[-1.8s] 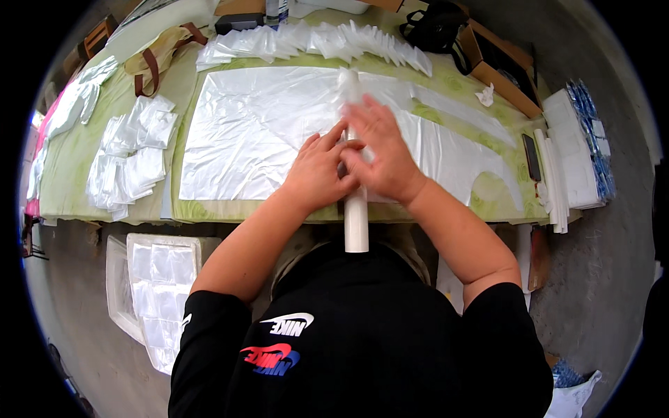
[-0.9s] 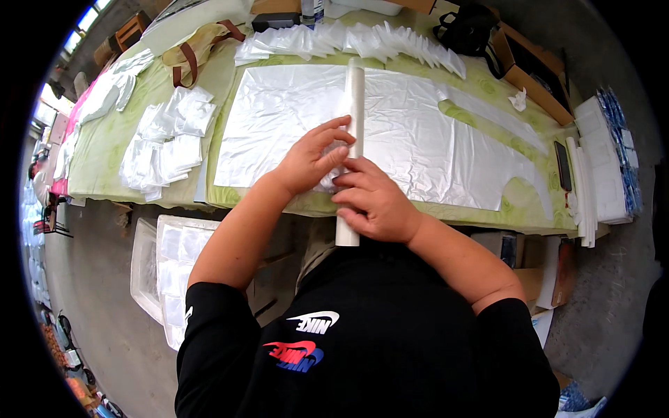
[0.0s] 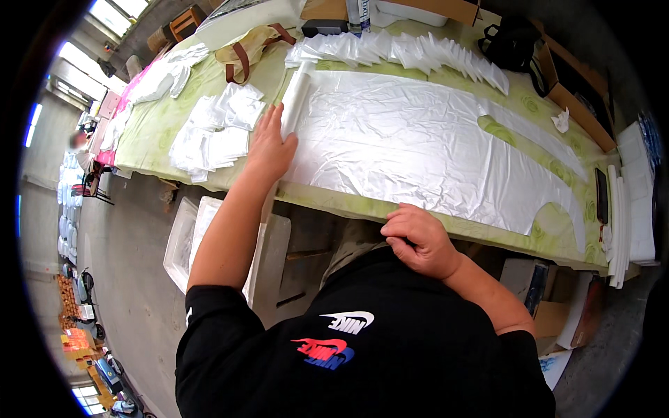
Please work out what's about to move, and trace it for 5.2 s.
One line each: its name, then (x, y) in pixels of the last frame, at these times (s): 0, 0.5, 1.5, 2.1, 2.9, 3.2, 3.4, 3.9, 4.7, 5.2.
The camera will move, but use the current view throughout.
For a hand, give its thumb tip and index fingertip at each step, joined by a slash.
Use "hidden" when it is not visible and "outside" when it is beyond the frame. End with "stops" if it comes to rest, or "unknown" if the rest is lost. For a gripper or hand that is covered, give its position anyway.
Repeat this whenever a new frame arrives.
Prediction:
long off-white tube: (280, 134) (309, 126) (398, 146) (447, 166) (432, 184) (472, 147) (480, 135) (485, 145) stops
white plastic apron: (286, 117) (311, 108) (379, 105) (386, 161) (392, 159) (403, 156) (409, 162) (430, 193) (425, 162) (429, 215)
left hand: (293, 135)/(281, 106) (312, 112)/(317, 107) (397, 116)/(375, 81) (397, 172)/(395, 151) (392, 186)/(397, 178) (398, 202)/(404, 198) (399, 213)/(406, 207) (375, 254)/(415, 218) (412, 191)/(404, 152) (410, 207)/(427, 195)
right hand: (390, 241)/(388, 234) (391, 238)/(390, 211) (420, 246)/(424, 202) (481, 245)/(487, 214) (484, 232)/(487, 204) (502, 201)/(508, 177) (509, 190)/(518, 164) (433, 208)/(428, 198) (441, 185)/(448, 167) (432, 215)/(427, 188)

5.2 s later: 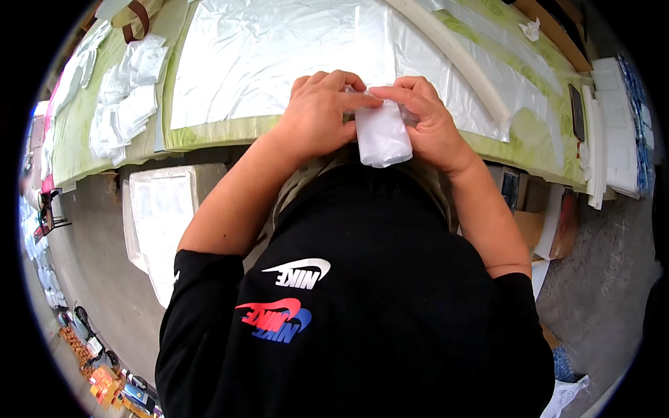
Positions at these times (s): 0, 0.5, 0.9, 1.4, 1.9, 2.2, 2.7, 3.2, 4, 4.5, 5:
white plastic apron: (382, 125) (385, 90) (375, 66) (357, 79) (358, 86) (377, 131) (381, 98) (387, 80) (378, 83) (364, 164) (383, 126)
left hand: (357, 119)/(376, 103) (360, 101)/(357, 78) (357, 98)/(352, 59) (343, 122)/(334, 62) (373, 131)/(363, 69) (350, 144)/(382, 116) (363, 105)/(365, 79) (358, 97)/(358, 53) (345, 157)/(340, 127) (358, 148)/(362, 142) (338, 86)/(339, 84)
right hand: (385, 125)/(374, 94) (387, 102)/(381, 90) (380, 72)/(379, 66) (365, 92)/(362, 84) (370, 99)/(377, 84) (393, 152)/(397, 137) (400, 120)/(402, 99) (400, 102)/(420, 63) (393, 101)/(390, 73) (370, 148)/(370, 119) (399, 114)/(404, 92)

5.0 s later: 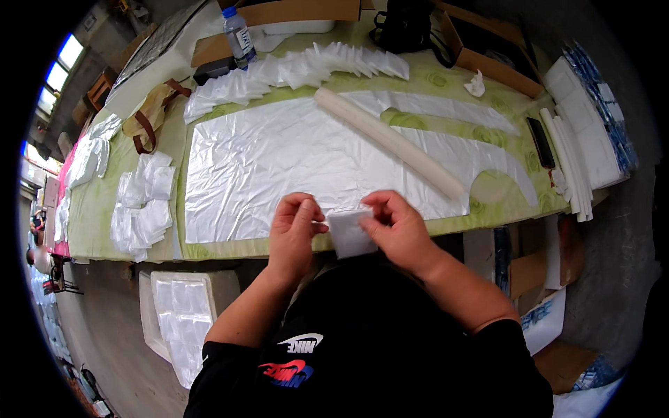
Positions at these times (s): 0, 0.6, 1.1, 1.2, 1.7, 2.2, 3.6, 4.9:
long off-white tube: (392, 141) (392, 141) (392, 141) (392, 141) (392, 174) (392, 181) (384, 181) (384, 181)
white plastic apron: (351, 233) (413, 72) (405, 68) stops
white plastic apron: (334, 162) (334, 162) (334, 162) (334, 162) (334, 162) (334, 162) (357, 173) (344, 168)
left hand: (311, 206)/(312, 203) (329, 239)/(328, 232) (327, 239)/(327, 232) (327, 236)/(326, 229) (400, 198)/(399, 160) (414, 197)/(430, 181) (432, 175)/(427, 175) (272, 174)/(259, 133)
right hand: (363, 220)/(364, 200) (417, 65)/(427, 61) (421, 80)/(425, 74) (427, 121)/(428, 107) (398, 234)/(408, 196) (426, 227)/(423, 209) (454, 224)/(453, 209) (459, 169)/(458, 160)

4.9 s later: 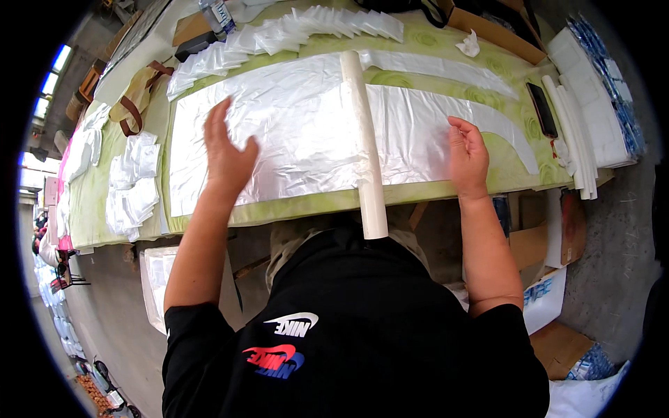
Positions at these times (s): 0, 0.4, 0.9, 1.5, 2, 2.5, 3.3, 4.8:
long off-white tube: (364, 141) (362, 142) (337, 144) (295, 147) (293, 150) (275, 149) (205, 163) (290, 141)
white plastic apron: (326, 131) (326, 123) (318, 125) (329, 128) (331, 124) (295, 120) (230, 131) (291, 104)
left hand: (251, 141)/(235, 101) (346, 162)/(342, 127) (340, 142)/(347, 125) (300, 162)/(304, 137) (298, 159)/(302, 137) (279, 156)/(291, 140) (240, 180)/(228, 144) (295, 116)/(276, 87)
right hand: (451, 130)/(449, 121) (402, 172)/(402, 156) (371, 159)/(366, 141) (421, 78)/(436, 65) (379, 103)/(393, 78) (284, 193)/(271, 177) (280, 230)/(270, 226) (316, 212)/(312, 169)

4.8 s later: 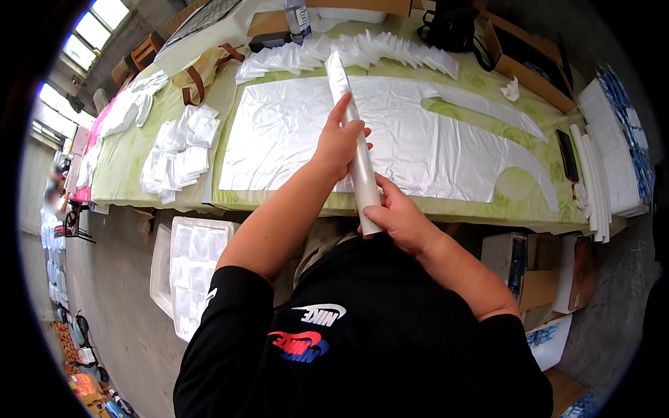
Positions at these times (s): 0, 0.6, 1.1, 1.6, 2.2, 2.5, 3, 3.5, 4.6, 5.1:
long off-white tube: (354, 144) (423, 195) (433, 156) (414, 121) (416, 130) stops
white plastic apron: (348, 117) (355, 116) (351, 147) (360, 175) (359, 190) (362, 192) (354, 157) (352, 154) (363, 166) (355, 170)
left hand: (361, 124)/(345, 96) (328, 89)/(319, 80) (358, 149)/(359, 123) (346, 237)/(376, 183) (354, 208)/(370, 181) (346, 196)/(349, 163) (340, 177)/(329, 143) (355, 187)/(330, 137) (342, 195)/(338, 154) (358, 193)/(348, 147)
right hand: (367, 210)/(367, 174) (484, 299)/(476, 263) (479, 239)/(477, 200) (462, 163)/(458, 137) (370, 194)/(364, 177) (367, 186)/(368, 180) (366, 168)/(372, 159) (367, 172)/(375, 153) (363, 177)/(365, 171) (360, 166)/(366, 160)

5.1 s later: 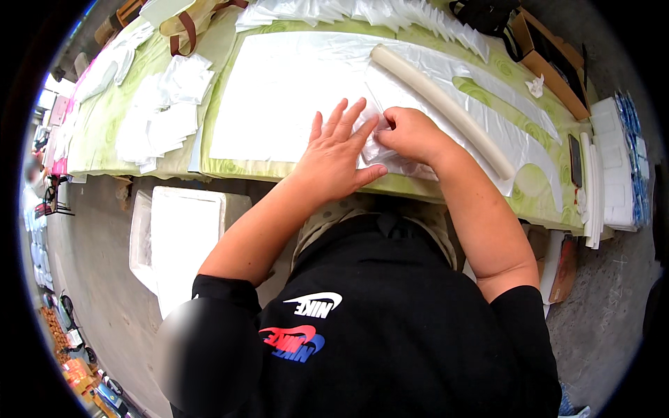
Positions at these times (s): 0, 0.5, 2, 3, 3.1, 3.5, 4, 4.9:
white plastic apron: (374, 141) (386, 174) (379, 142) (395, 196) (402, 192) (424, 155) (480, 66) (476, 51)
left hand: (377, 168)/(371, 115) (358, 200)/(393, 170) (371, 157)/(371, 125) (382, 199)/(364, 161) (397, 187)/(380, 148) (414, 127)/(402, 94) (344, 183)/(355, 175) (350, 186)/(362, 176)
right hand: (379, 137)/(385, 131) (408, 192)/(408, 166) (396, 151)/(401, 149) (403, 184)/(407, 154) (411, 178)/(417, 150) (438, 148)/(445, 128) (492, 63)/(497, 58) (471, 55)/(478, 52)

